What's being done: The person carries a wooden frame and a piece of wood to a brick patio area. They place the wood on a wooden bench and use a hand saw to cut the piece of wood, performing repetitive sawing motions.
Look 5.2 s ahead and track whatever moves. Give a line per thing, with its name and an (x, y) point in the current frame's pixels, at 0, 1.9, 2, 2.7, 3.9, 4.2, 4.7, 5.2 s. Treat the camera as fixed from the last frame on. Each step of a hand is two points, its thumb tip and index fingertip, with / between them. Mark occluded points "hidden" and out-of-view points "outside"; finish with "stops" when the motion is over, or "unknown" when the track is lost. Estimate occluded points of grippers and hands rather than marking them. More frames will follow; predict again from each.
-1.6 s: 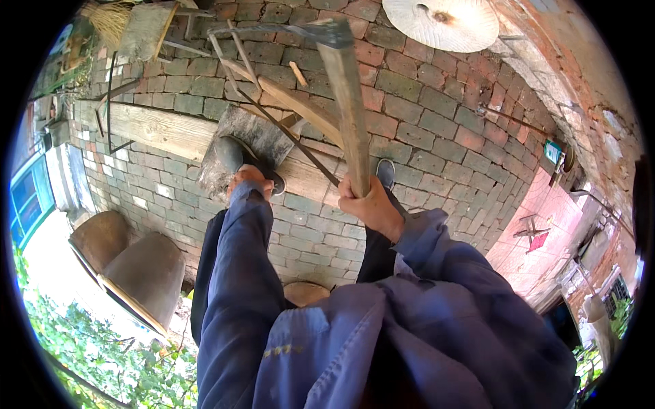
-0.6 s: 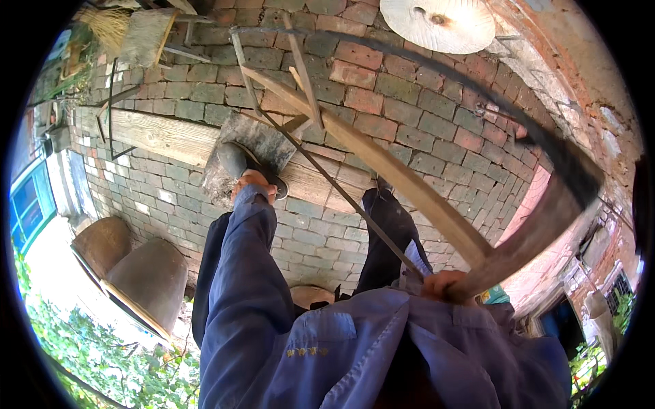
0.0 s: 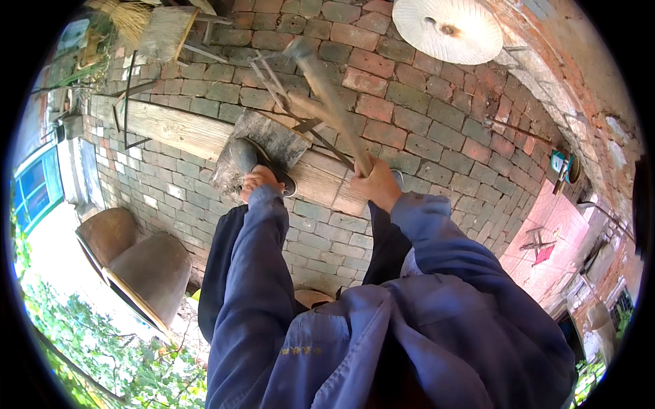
wooden frame saw: (312, 107) (371, 138) (382, 139) (389, 148) (425, 185) (403, 148) (397, 137) (405, 151)
left hand: (285, 185)/(254, 172) (392, 239)/(385, 231) (397, 245)/(391, 237) (403, 259)/(397, 252) (425, 281)/(421, 276) (408, 251)/(402, 245) (404, 238)/(399, 232) (416, 248)/(411, 243)
right hand: (353, 175)/(359, 173) (391, 268)/(409, 260) (399, 272)/(417, 263) (409, 302)/(427, 289) (446, 333)/(463, 322) (425, 293)/(441, 284) (424, 278)/(437, 265) (435, 288)/(451, 280)

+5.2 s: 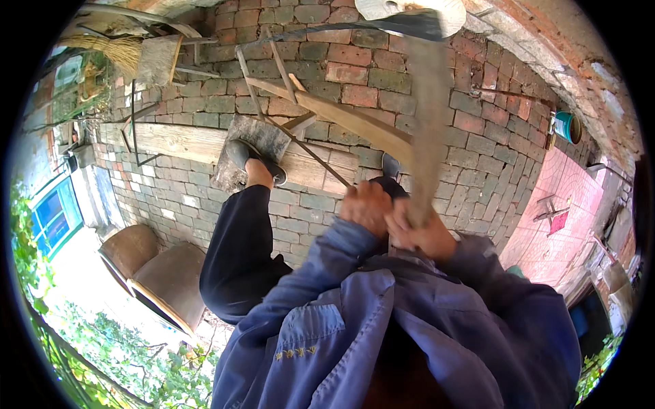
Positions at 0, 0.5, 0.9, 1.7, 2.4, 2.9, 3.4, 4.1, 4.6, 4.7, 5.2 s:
wooden frame saw: (348, 120) (357, 130) (342, 133) (322, 94) (348, 108) (331, 98) (330, 97) (348, 113) (330, 114) (335, 121) (320, 91)
left hand: (384, 209)/(379, 205) (393, 219)/(388, 215) (375, 222)/(371, 215) (377, 187)/(372, 176) (399, 217)/(393, 214) (374, 199)/(370, 190) (370, 187)/(364, 182) (393, 209)/(386, 206) (376, 202)/(369, 194) (382, 207)/(376, 198) (361, 203)/(335, 182)
right hand: (394, 239)/(410, 230) (407, 249)/(422, 243) (377, 247)/(390, 237) (367, 205)/(379, 191) (411, 261)/(425, 239) (378, 222)/(390, 206) (374, 202)/(385, 191) (400, 242)/(413, 229) (370, 218)/(382, 207) (381, 227)/(391, 214) (394, 186)/(405, 171)

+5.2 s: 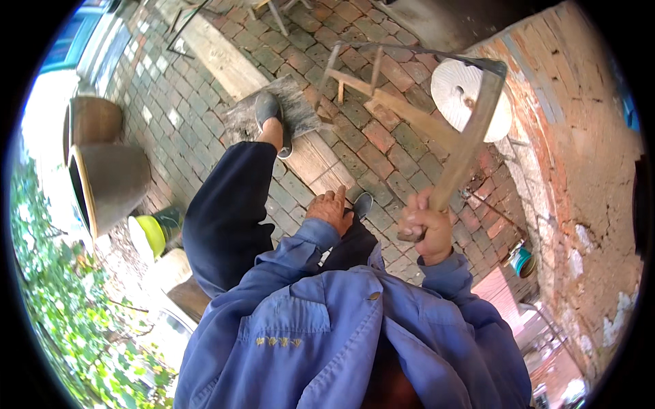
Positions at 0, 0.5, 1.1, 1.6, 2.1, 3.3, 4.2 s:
wooden frame saw: (409, 115) (391, 115) (401, 94) (378, 73) (388, 69) (390, 87) (411, 117)
short weathered gray wooden board: (274, 110) (274, 110) (274, 110) (275, 119) (260, 118) (272, 108) (272, 102)
left hand: (352, 215)/(342, 185) (351, 234)/(342, 211) (294, 161)/(301, 167) (261, 145)/(268, 151) (248, 109)/(246, 96) (258, 137)/(255, 141) (166, 253)/(148, 250)
right hand: (411, 214)/(423, 208) (401, 162)/(406, 157) (445, 126)/(448, 128) (422, 95)/(427, 96) (426, 99)/(429, 100) (428, 132)/(431, 133) (414, 169)/(419, 170)

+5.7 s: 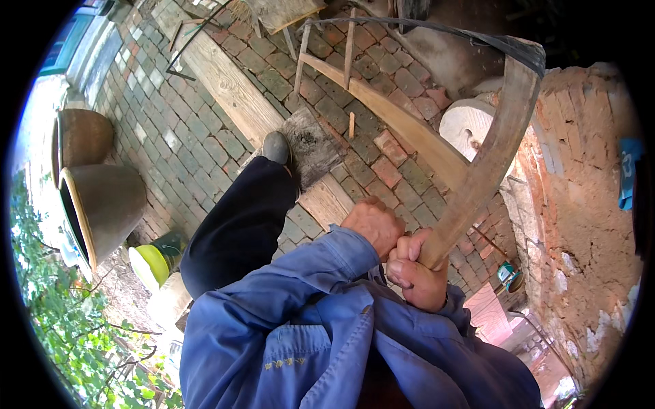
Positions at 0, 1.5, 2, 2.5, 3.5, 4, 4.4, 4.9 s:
wooden frame saw: (409, 125) (402, 111) (403, 118) (402, 116) (415, 127) (402, 114) (397, 119) (407, 117)
left hand: (392, 239)/(387, 231) (387, 244)/(382, 239) (385, 249)/(380, 241) (387, 247)/(383, 241) (385, 254)/(379, 254) (377, 230)/(373, 227) (377, 225)/(373, 221) (386, 244)/(385, 229)
right hand: (398, 263)/(413, 256) (396, 270)/(419, 257) (387, 271)/(410, 260) (393, 272)/(416, 260) (395, 285)/(417, 272) (387, 247)/(405, 238) (379, 245)/(396, 240) (395, 263)/(416, 250)

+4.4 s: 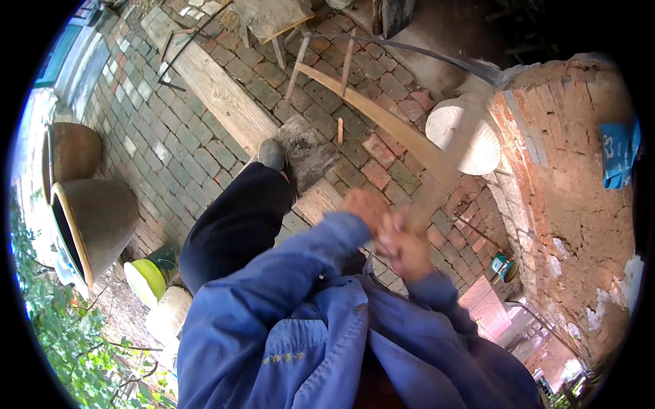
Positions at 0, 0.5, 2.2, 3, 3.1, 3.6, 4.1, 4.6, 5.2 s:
wooden frame saw: (389, 121) (400, 119) (400, 148) (423, 160) (428, 167) (425, 157) (422, 148) (407, 141) (383, 119)
left hand: (375, 221)/(370, 218) (386, 236)/(384, 223) (382, 247)/(377, 246) (403, 277)/(396, 278) (403, 278)/(396, 279) (403, 257)/(400, 254) (398, 246)/(394, 239) (391, 241)/(387, 238) (379, 220)/(375, 217)
right hand: (382, 237)/(397, 230) (401, 249)/(418, 235) (399, 274)/(412, 265) (418, 307)/(435, 293) (420, 309)/(436, 295) (430, 283)/(442, 273) (423, 264)/(435, 257) (409, 262)/(422, 253) (390, 232)/(403, 225)

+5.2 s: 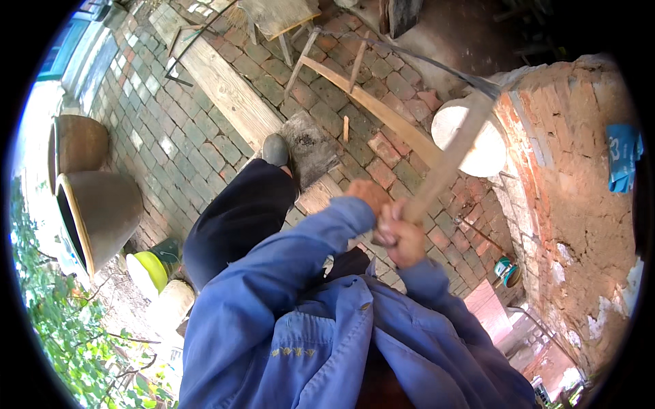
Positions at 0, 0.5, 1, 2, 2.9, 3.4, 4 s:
wooden frame saw: (387, 116) (390, 119) (395, 132) (404, 120) (401, 128) (383, 113) (368, 107)
left hand: (382, 217)/(378, 214) (383, 220)/(376, 216) (382, 229)/(378, 227) (388, 231)/(386, 227) (384, 234)/(380, 234) (375, 204)/(372, 201) (365, 199)/(363, 193)
right hand: (390, 228)/(403, 222) (388, 230)/(402, 225) (389, 248)/(402, 246) (400, 249)/(417, 237) (397, 249)/(410, 240) (386, 215)/(398, 207) (370, 202)/(382, 198)

